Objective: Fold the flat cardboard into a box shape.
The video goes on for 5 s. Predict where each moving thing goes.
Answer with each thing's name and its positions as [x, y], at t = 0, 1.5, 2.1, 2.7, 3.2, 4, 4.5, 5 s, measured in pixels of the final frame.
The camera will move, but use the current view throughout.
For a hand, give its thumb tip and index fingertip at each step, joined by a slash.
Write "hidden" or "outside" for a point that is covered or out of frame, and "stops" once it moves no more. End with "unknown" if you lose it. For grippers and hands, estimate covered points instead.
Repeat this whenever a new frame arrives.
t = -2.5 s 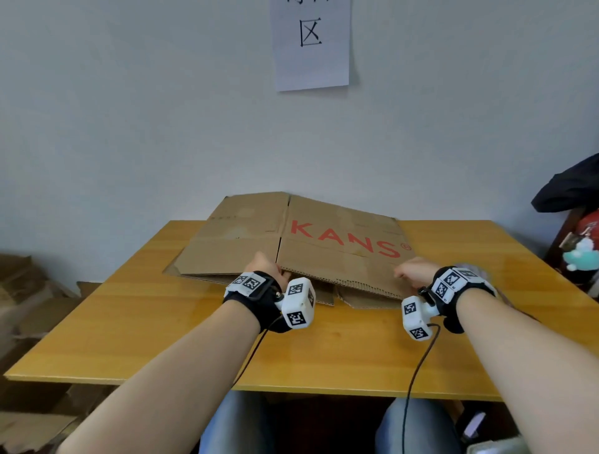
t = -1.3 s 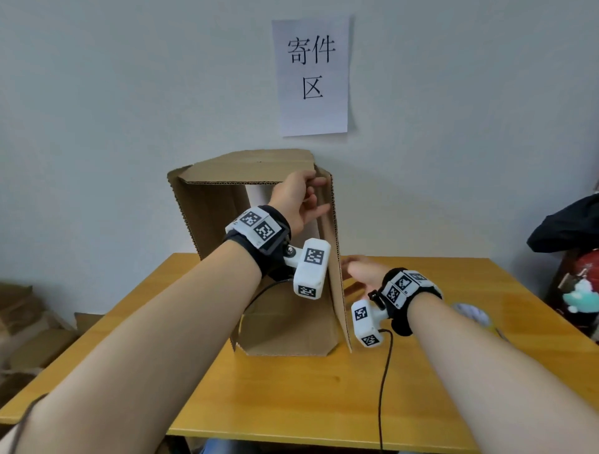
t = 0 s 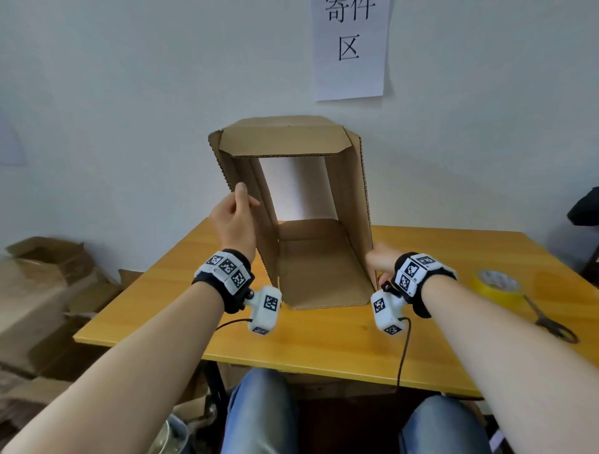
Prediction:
brown cardboard box with red lettering: [298, 217] [320, 185] [338, 190] [334, 180] [343, 217] [351, 208] [346, 212] [333, 214]
left hand: [238, 186]/[258, 206] [267, 236]/[269, 240] [257, 173]/[262, 176] [256, 153]/[265, 157] [280, 108]/[297, 109] [283, 109]/[311, 107] [310, 108]/[310, 114] [305, 81]/[307, 116]
right hand: [374, 257]/[375, 254] [392, 264]/[401, 267] [424, 170]/[437, 180] [416, 132]/[416, 138] [399, 95]/[388, 105] [347, 147]/[346, 138] [297, 181]/[295, 171] [298, 168]/[292, 169]

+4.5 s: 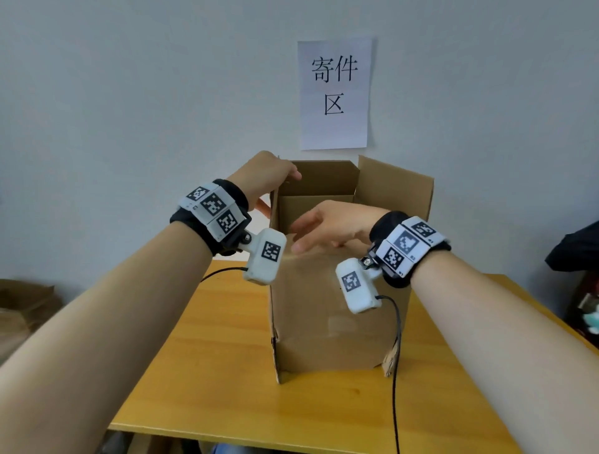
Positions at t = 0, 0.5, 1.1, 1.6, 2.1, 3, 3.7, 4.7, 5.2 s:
brown cardboard box with red lettering: [335, 276] [322, 281] [295, 252] [333, 238] [341, 245] [286, 287] [288, 285] [333, 248] [331, 240]
left hand: [298, 173]/[298, 178] [294, 152]/[295, 180] [248, 188]/[229, 170] [271, 180]/[269, 192] [313, 181]/[314, 202] [345, 210]/[328, 250] [333, 220]/[340, 226] [262, 201]/[263, 212] [270, 192]/[275, 180]
right hand: [286, 247]/[283, 233] [286, 234]/[280, 234] [365, 205]/[368, 197] [373, 203]/[401, 177] [346, 202]/[372, 170] [326, 237]/[336, 200] [335, 226]/[341, 208] [359, 223]/[353, 213] [330, 215]/[330, 212]

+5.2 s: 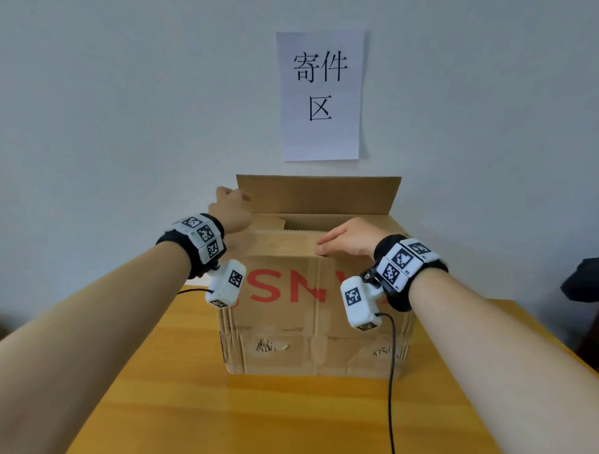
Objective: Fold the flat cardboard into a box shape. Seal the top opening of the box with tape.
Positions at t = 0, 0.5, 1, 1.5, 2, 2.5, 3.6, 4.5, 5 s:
brown cardboard box with red lettering: [316, 281] [315, 279] [315, 294] [320, 303] [319, 301] [321, 300] [315, 292] stops
yellow tape roll: hidden hidden hidden [529, 422] [508, 346] [487, 267] [304, 207] [305, 208] [312, 195]
left hand: [240, 218]/[247, 201] [288, 192]/[275, 177] [328, 232]/[324, 240] [341, 218]/[322, 226] [337, 222]/[317, 228] [322, 215]/[306, 224] [305, 197]/[300, 214] [306, 206]/[303, 204] [303, 215]/[309, 199]
right hand: [315, 251]/[315, 244] [318, 247]/[317, 242] [319, 241]/[318, 237] [457, 308]/[447, 313] [470, 401]/[481, 404] [477, 263]/[460, 261] [309, 204]/[306, 205] [308, 212]/[307, 206] [302, 221]/[323, 179]

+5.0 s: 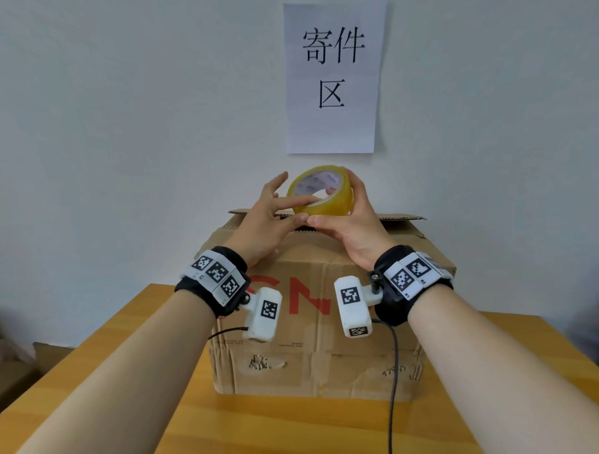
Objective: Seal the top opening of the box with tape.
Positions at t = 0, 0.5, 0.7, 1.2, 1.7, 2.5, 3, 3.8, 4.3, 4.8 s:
yellow tape roll: [320, 192] [306, 202] [315, 206] [307, 200] [306, 198] [308, 203] [312, 210] [311, 205] [312, 218] [308, 221]
left hand: [308, 215]/[316, 197] [302, 200]/[297, 187] [314, 212]/[312, 197] [296, 187]/[291, 184] [290, 189]/[279, 184] [305, 207]/[302, 214] [307, 203]/[309, 217] [301, 203]/[306, 204] [303, 200]/[303, 193] [296, 203]/[295, 203]
right hand: [307, 223]/[333, 174] [308, 208]/[315, 196] [315, 201]/[316, 193] [326, 188]/[316, 190] [333, 187]/[330, 192] [330, 183]/[316, 203] [318, 204]/[309, 203] [310, 218]/[308, 200] [309, 212]/[307, 205] [303, 216]/[302, 210]

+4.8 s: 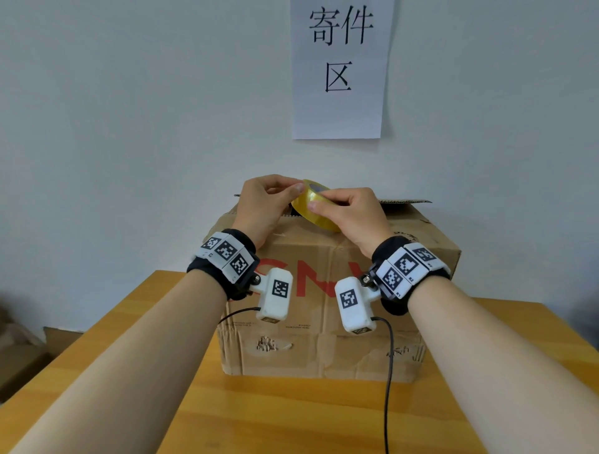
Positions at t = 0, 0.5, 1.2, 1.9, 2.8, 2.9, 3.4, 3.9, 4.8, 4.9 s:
yellow tape roll: [317, 204] [319, 204] [319, 203] [324, 202] [330, 197] [328, 199] [343, 188] [343, 206] [348, 210] [347, 211]
left hand: [303, 187]/[303, 187] [300, 180]/[303, 184] [302, 183]/[306, 186] [305, 184]/[307, 189] [300, 176]/[303, 182] [298, 175]/[303, 179] [311, 151]/[310, 153] [299, 164]/[295, 167] [266, 164]/[266, 166] [265, 165]/[265, 168]
right hand: [311, 200]/[310, 194] [314, 195]/[313, 193] [314, 195]/[313, 193] [320, 187]/[320, 189] [315, 208]/[324, 221] [318, 204]/[325, 217] [340, 163]/[347, 192] [342, 184]/[351, 218] [334, 202]/[361, 222] [336, 206]/[349, 225]

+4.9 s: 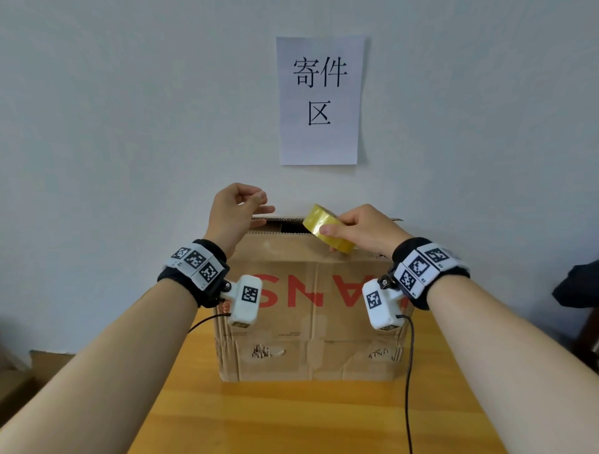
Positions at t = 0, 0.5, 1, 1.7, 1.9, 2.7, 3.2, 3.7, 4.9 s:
yellow tape roll: [328, 229] [332, 227] [334, 231] [336, 235] [333, 238] [341, 213] [362, 244] [386, 263] [339, 215]
left hand: [260, 193]/[259, 195] [245, 196]/[247, 198] [241, 199]/[243, 200] [227, 197]/[229, 198] [219, 197]/[221, 199] [215, 187]/[217, 190] [244, 220]/[244, 223] [249, 229]/[251, 230] [224, 217]/[222, 218]
right hand: [319, 226]/[330, 241] [318, 202]/[345, 230] [318, 238]/[346, 244] [314, 231]/[344, 240] [307, 237]/[343, 244] [352, 201]/[362, 213] [367, 232]/[390, 245] [391, 248]/[416, 256] [342, 209]/[356, 199]

